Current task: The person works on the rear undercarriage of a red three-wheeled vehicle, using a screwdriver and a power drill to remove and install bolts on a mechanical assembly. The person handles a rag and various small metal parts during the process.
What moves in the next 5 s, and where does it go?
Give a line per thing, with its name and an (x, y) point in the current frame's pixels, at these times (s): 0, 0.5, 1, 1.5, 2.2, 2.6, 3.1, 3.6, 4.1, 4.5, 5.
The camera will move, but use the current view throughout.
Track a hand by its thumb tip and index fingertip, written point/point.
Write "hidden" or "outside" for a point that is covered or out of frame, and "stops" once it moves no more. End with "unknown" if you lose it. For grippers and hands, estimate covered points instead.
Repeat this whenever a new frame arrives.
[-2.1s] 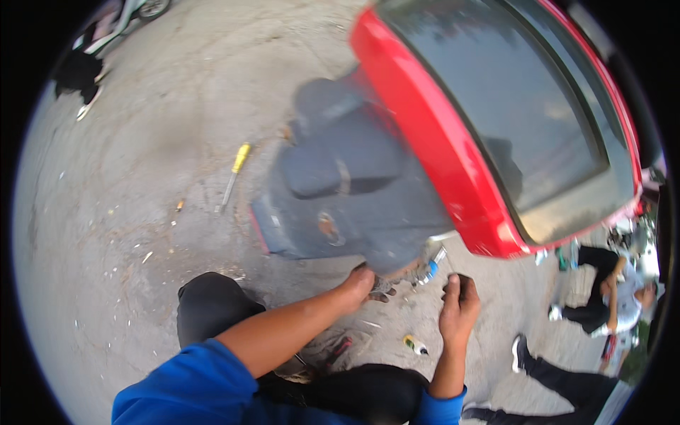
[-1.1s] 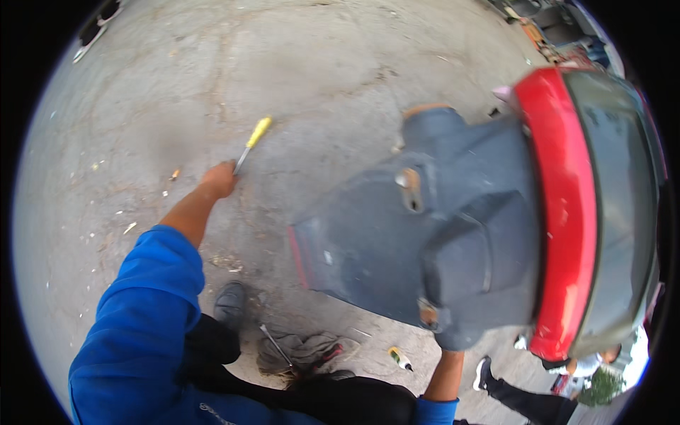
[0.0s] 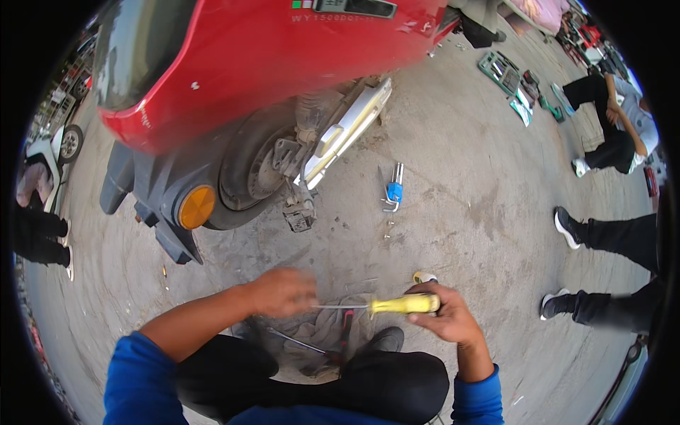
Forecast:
yellow-handled screwdriver: (374, 306) (394, 268) (412, 281) (426, 290) (406, 279) (418, 271) (411, 272) (415, 274) (413, 281) (412, 280) (392, 293)
metal brake caliper: (299, 212) (299, 212) (297, 218) (294, 205) (290, 207) (290, 207) (291, 207) (284, 202) stops
left hand: (306, 296)/(300, 291) (262, 199)/(301, 196) (275, 211)/(307, 215) (286, 187)/(322, 197) (292, 187)/(321, 198) (294, 185)/(318, 196) (296, 188)/(320, 198) (303, 188)/(315, 196) (304, 188)/(317, 198) (304, 187)/(316, 198) (308, 195)/(314, 199)
right hand: (409, 317)/(409, 294) (407, 283)/(417, 272) (449, 285)/(458, 258) (493, 356)/(547, 316) (471, 343)/(528, 296) (489, 317)/(530, 281) (476, 332)/(530, 270) (484, 315)/(523, 265) (505, 307)/(517, 263) (480, 314)/(499, 280) (426, 327)/(432, 305)

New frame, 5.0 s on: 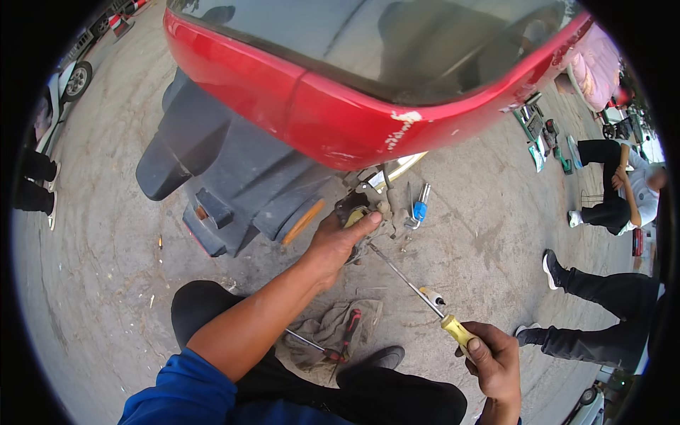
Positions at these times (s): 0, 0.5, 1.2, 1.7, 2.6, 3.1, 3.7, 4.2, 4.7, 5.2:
yellow-handled screwdriver: (443, 318) (438, 313) (418, 340) (407, 327) stops
red and black screwdriver: (346, 340) (346, 340) (346, 340) (346, 340) (346, 340) (346, 340) (383, 324) (503, 279) (469, 240) (451, 228)
metal brake caliper: (359, 220) (355, 215) (353, 225) (364, 220) (363, 227) (349, 221) (353, 225) (362, 226) (372, 236) (376, 239)
left hand: (378, 213)/(370, 212) (374, 214)/(367, 211) (338, 199)/(357, 215) (371, 243)/(365, 215) (368, 251)/(351, 206) (355, 242)/(332, 197) (356, 246)/(333, 197) (362, 250)/(343, 203) (370, 254)/(356, 208) (373, 254)/(357, 204)
right hand: (461, 346)/(463, 328) (450, 340)/(456, 318) (419, 352)/(422, 347) (405, 338)/(411, 327) (407, 269)/(406, 257) (378, 330)/(384, 326) (392, 311)/(393, 304) (572, 298)/(573, 265) (625, 252)/(586, 250) (621, 220)/(571, 237)

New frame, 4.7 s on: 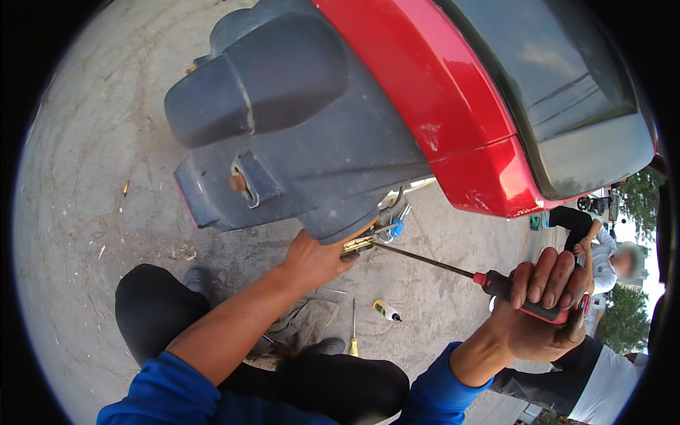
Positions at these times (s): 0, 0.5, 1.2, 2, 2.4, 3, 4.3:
red and black screwdriver: (479, 278) (471, 265) (463, 258) (452, 247) (451, 246) (439, 257) (414, 245)
left hand: (352, 260)/(351, 212) (354, 260)/(356, 210) (363, 262)/(362, 207) (368, 234)/(375, 212) (369, 234)/(376, 212) (364, 251)/(363, 227) (372, 248)/(368, 215)
right hand: (593, 314)/(564, 307) (597, 293)/(561, 296) (596, 281)/(558, 286) (575, 265)/(544, 271) (575, 260)/(542, 269) (563, 315)/(539, 298) (547, 272)/(507, 287)

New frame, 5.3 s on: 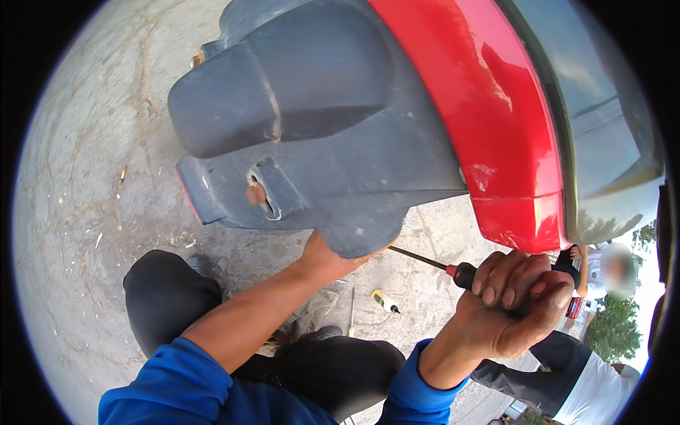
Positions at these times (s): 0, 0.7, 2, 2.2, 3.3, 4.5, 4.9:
red and black screwdriver: (452, 271) (448, 270) (423, 272) (423, 271) (420, 269) (445, 282) (438, 274)
left hand: (378, 246)/(366, 218) (364, 245)/(361, 225) (380, 244)/(369, 217) (377, 242)/(366, 217) (381, 242)/(371, 211) (373, 248)/(365, 222) (367, 246)/(365, 224)
right hand: (576, 301)/(534, 295) (536, 350)/(526, 323) (515, 346)/(477, 311) (522, 328)/(482, 301) (528, 305)/(487, 293) (519, 388)/(504, 346) (522, 371)/(507, 339)

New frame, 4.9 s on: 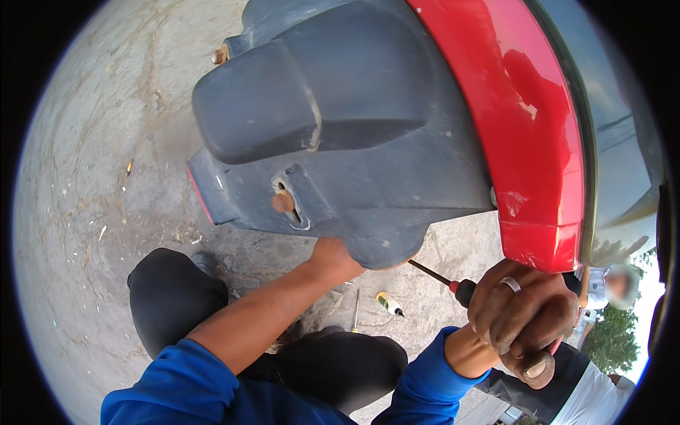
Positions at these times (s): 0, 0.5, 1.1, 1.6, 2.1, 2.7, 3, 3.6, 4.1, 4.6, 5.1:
red and black screwdriver: (454, 286) (435, 272) (438, 278) (436, 279) (437, 280) (437, 281) (438, 281) (437, 282) (446, 286) (437, 302) (419, 286)
left hand: (376, 250)/(374, 228) (356, 235)/(361, 217) (382, 245)/(380, 222) (373, 245)/(370, 223) (375, 249)/(373, 223) (375, 246)/(371, 220) (376, 248)/(370, 222) (376, 250)/(369, 224) (379, 251)/(372, 224) (374, 251)/(375, 227) (369, 244)/(371, 223)
right hand: (528, 381)/(514, 350) (501, 354)/(492, 327) (509, 336)/(486, 316) (516, 326)/(491, 314) (520, 331)/(491, 312) (522, 330)/(493, 313) (523, 330)/(493, 312) (520, 333)/(491, 315) (522, 358)/(510, 334) (482, 403)/(489, 368) (463, 379)/(471, 340)

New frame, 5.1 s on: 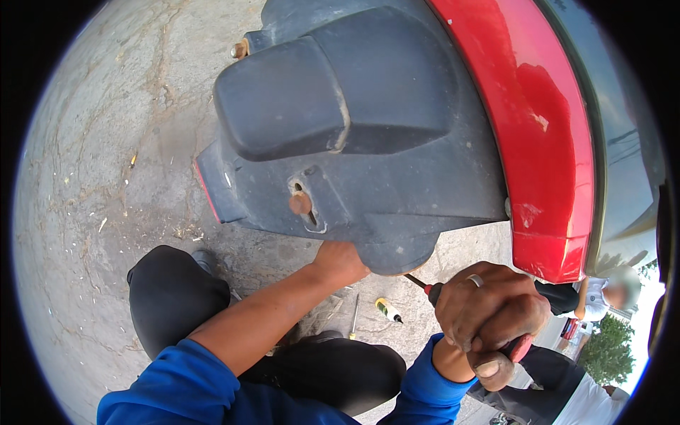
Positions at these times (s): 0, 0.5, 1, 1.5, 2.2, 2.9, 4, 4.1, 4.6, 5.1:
red and black screwdriver: (429, 289) (430, 285) (428, 290) (428, 293) (454, 297) (435, 284) (432, 282) (433, 280) (431, 281) (433, 285)
left hand: (372, 249)/(374, 228) (376, 250)/(374, 227) (376, 254)/(375, 229) (381, 252)/(378, 226) (368, 243)/(372, 222) (365, 234)/(370, 218) (382, 252)/(381, 223) (381, 250)/(381, 222) (383, 249)/(384, 223) (390, 253)/(386, 219)
right hand: (471, 381)/(478, 343) (504, 352)/(481, 326) (503, 350)/(482, 326) (501, 354)/(481, 328) (528, 375)/(521, 342) (489, 360)/(489, 329) (516, 322)/(494, 304) (518, 317)/(498, 301) (518, 309)/(498, 300) (516, 317)/(500, 299)

